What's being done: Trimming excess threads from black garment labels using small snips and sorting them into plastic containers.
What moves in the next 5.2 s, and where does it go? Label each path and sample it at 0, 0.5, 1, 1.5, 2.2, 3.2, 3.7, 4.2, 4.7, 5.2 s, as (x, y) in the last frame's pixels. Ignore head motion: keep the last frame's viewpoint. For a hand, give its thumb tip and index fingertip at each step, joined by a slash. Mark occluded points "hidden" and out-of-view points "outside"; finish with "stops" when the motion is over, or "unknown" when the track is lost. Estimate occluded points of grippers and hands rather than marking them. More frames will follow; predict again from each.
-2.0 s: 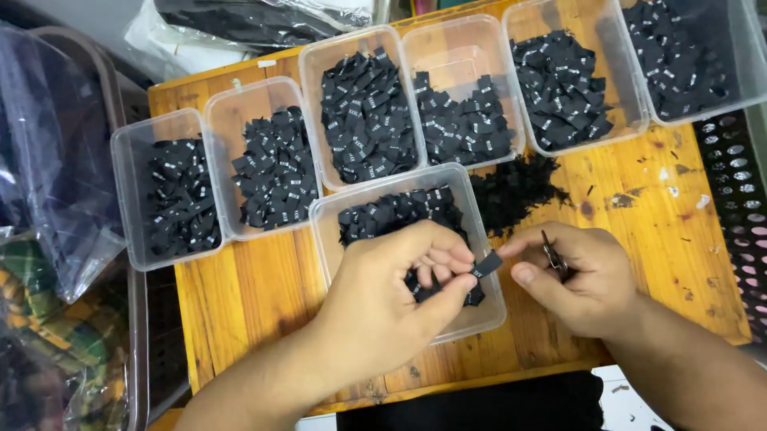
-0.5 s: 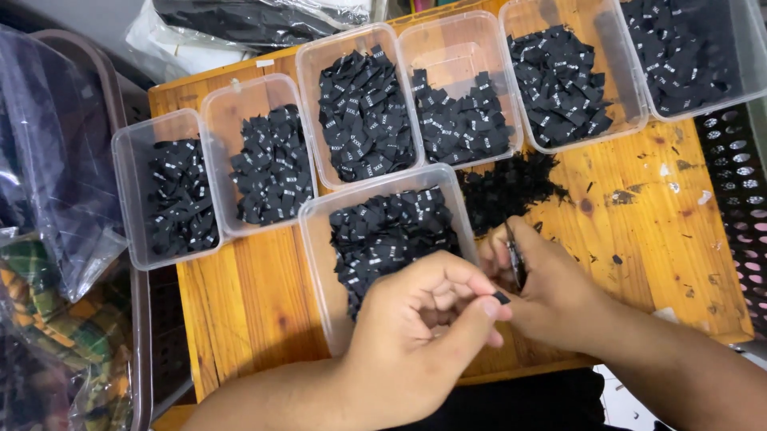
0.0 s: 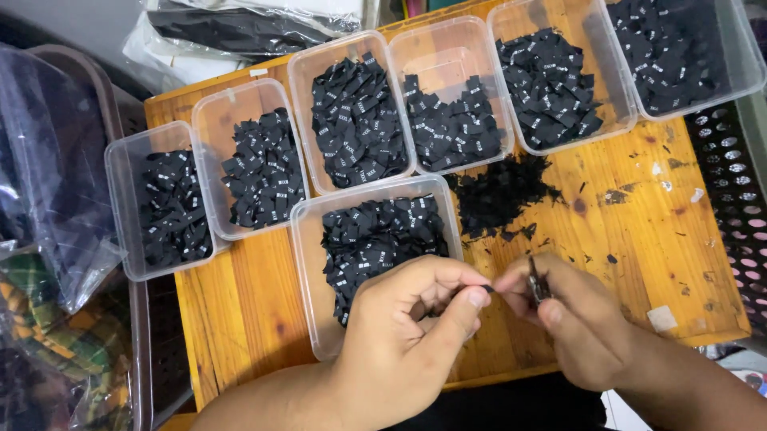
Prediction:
small metal thread snips: (536, 283) (528, 289) (511, 285) (524, 300) (518, 292) (518, 293) (517, 293) (521, 280) (539, 278) (542, 286)
left hand: (482, 295)/(485, 289) (482, 293)/(489, 292) (482, 287)/(485, 281) (489, 288)/(492, 284) (486, 287)/(488, 278) (489, 286)/(491, 282) (488, 290)/(491, 286) (484, 287)/(488, 277) (476, 277)/(490, 250) (485, 294)/(489, 254)
right hand: (548, 305)/(500, 287) (536, 315)/(518, 278) (527, 309)/(506, 281) (510, 324)/(520, 287) (517, 310)/(513, 286) (516, 310)/(513, 285) (515, 309)/(512, 286) (531, 296)/(528, 282) (540, 298)/(531, 267) (521, 295)/(519, 277)

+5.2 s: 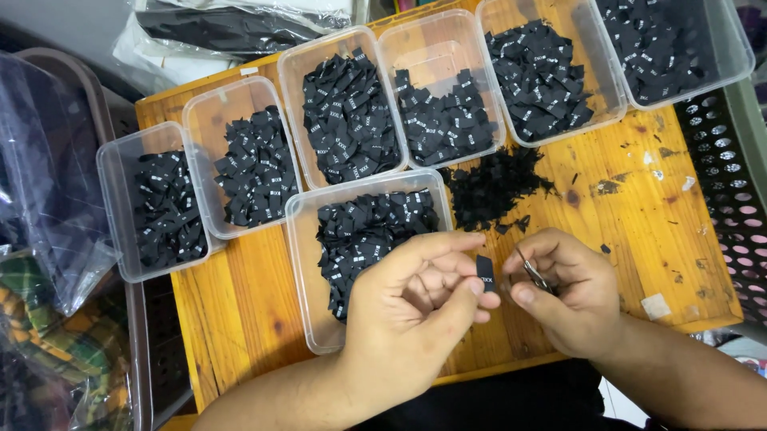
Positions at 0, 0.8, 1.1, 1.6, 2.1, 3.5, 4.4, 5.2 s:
small metal thread snips: (536, 277) (534, 253) (537, 253) (538, 255) (535, 256) (515, 290) (519, 281) (511, 289)
left hand: (478, 284)/(481, 245) (208, 188)/(211, 175) (242, 190)/(250, 168) (326, 241)/(351, 242) (352, 230)/(336, 249) (464, 300)/(470, 260) (447, 294)/(458, 265) (468, 291)/(472, 297)
right hand: (515, 286)/(512, 268) (522, 272)/(512, 250) (523, 272)/(509, 248) (524, 273)/(510, 251) (520, 273)/(506, 251) (482, 293)/(489, 293) (487, 285)/(484, 284) (482, 299)/(477, 296)

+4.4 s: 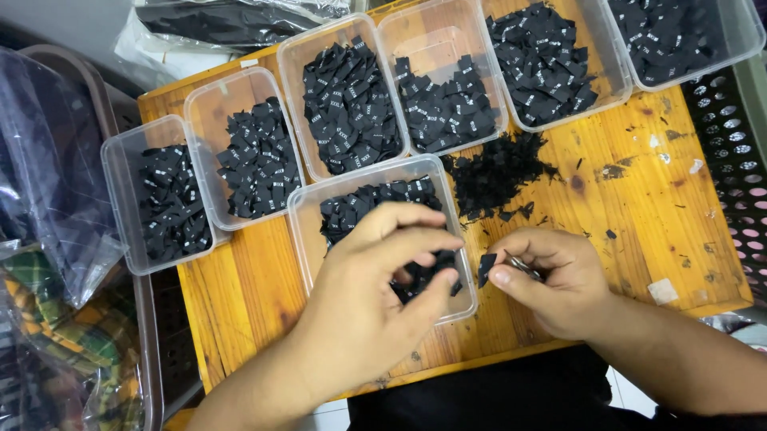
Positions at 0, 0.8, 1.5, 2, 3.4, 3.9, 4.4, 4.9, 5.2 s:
small metal thread snips: (525, 267) (517, 274) (531, 260) (527, 256) (533, 261) (538, 264) (523, 265) (529, 260) (539, 256)
left hand: (452, 279)/(463, 249) (473, 276)/(478, 281) (468, 266)/(483, 258) (464, 271)/(472, 242) (482, 281)/(486, 279) (477, 285)/(481, 292) (477, 290)/(479, 302) (471, 274)/(480, 277) (476, 281)/(487, 275)
right hand: (493, 271)/(489, 271) (487, 285)/(483, 282) (501, 268)/(500, 273) (500, 265)/(500, 262) (486, 288)/(506, 268) (497, 279)/(502, 263) (487, 285)/(492, 255) (492, 296)/(500, 243) (512, 278)/(512, 241)

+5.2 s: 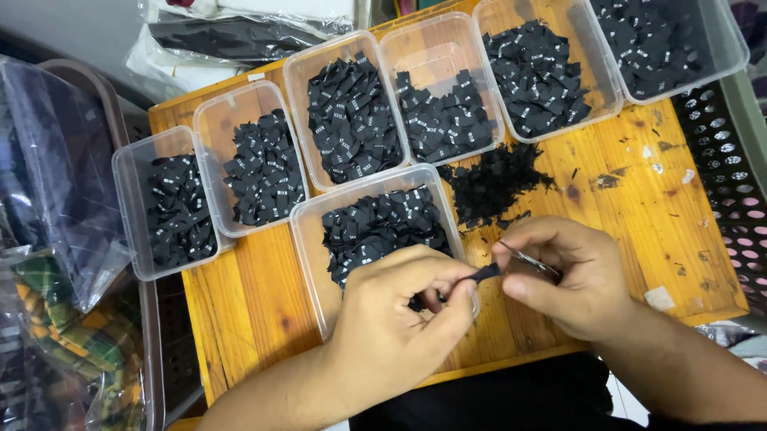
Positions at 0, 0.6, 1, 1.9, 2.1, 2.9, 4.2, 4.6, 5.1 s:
small metal thread snips: (533, 262) (532, 260) (526, 266) (521, 268) (516, 272) (525, 271) (529, 271) (525, 271) (521, 269)
black garment label: (485, 273) (483, 273) (484, 275) (484, 278) (481, 283) (475, 284) (489, 277) stops
left hand: (471, 284)/(481, 279) (483, 295)/(490, 261) (470, 281)/(482, 267) (474, 285)/(480, 279) (471, 281)/(478, 271) (470, 293)/(457, 246) (490, 286)/(488, 270) (484, 283)/(485, 276) (479, 278)/(481, 273)
right hand: (507, 284)/(507, 247) (498, 273)/(505, 240) (495, 279)/(499, 248) (494, 277)/(496, 249) (490, 287)/(492, 249) (494, 289)/(506, 239) (502, 280)/(513, 226) (499, 281)/(510, 228) (496, 281)/(504, 228)

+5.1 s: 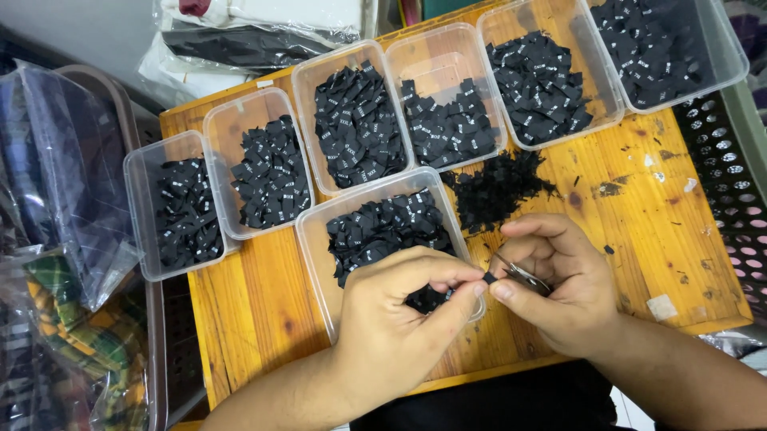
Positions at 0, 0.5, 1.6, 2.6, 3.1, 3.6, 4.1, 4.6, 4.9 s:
small metal thread snips: (523, 274) (530, 242) (540, 267) (520, 294) (524, 300) (516, 301) stops
black garment label: (489, 278) (478, 269) (487, 280) (505, 293) (514, 301) (500, 296) (489, 293) (495, 298) (496, 299)
left hand: (480, 282)/(482, 276) (468, 273)/(472, 271) (486, 289)/(483, 275) (503, 301)/(502, 299) (512, 307)/(508, 304) (498, 302)/(497, 296) (488, 296)/(487, 291) (497, 299)/(496, 296) (495, 301)/(495, 299)
right hand: (498, 285)/(506, 233) (539, 265)/(506, 232) (498, 282)/(497, 280) (538, 315)/(500, 307) (531, 317)/(503, 307) (522, 317)/(492, 303) (516, 319)/(488, 304) (519, 320)/(492, 306) (518, 320)/(494, 309)

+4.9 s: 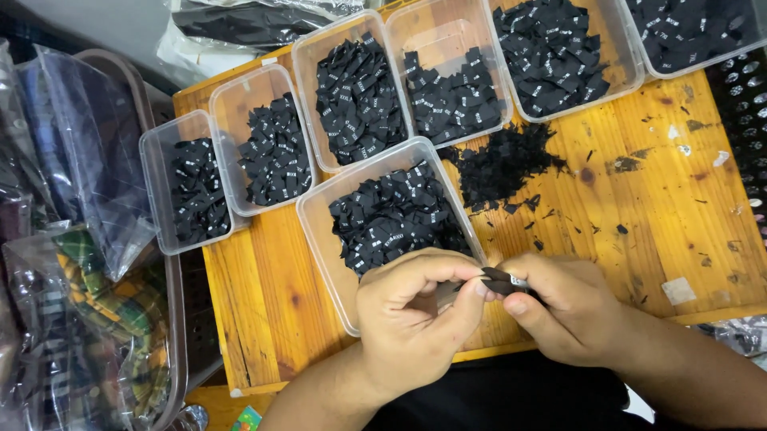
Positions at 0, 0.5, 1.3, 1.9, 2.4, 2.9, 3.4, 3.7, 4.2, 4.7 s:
small metal thread snips: (508, 283) (509, 283) (518, 280) (564, 272) (542, 269) (530, 282) (547, 273) stops
black garment label: (483, 277) (488, 276) (503, 267) (499, 263) (494, 266) (486, 289) (493, 277) (490, 278) (482, 269) (493, 275)
left hand: (482, 278)/(482, 276) (490, 281)/(490, 276) (506, 276)/(506, 275) (494, 271)/(497, 269) (499, 274)/(502, 247) (499, 293)/(510, 290) (478, 279)/(483, 271) (481, 285)/(487, 271) (478, 274)/(478, 261) (489, 283)/(487, 271)
right hand: (513, 299)/(491, 288) (511, 297)/(492, 292) (522, 289)/(501, 291) (510, 293)/(510, 257) (498, 281)/(523, 292) (495, 300)/(546, 309) (499, 285)/(506, 285) (504, 282)/(513, 288) (514, 280)/(511, 278) (505, 278)/(508, 277)

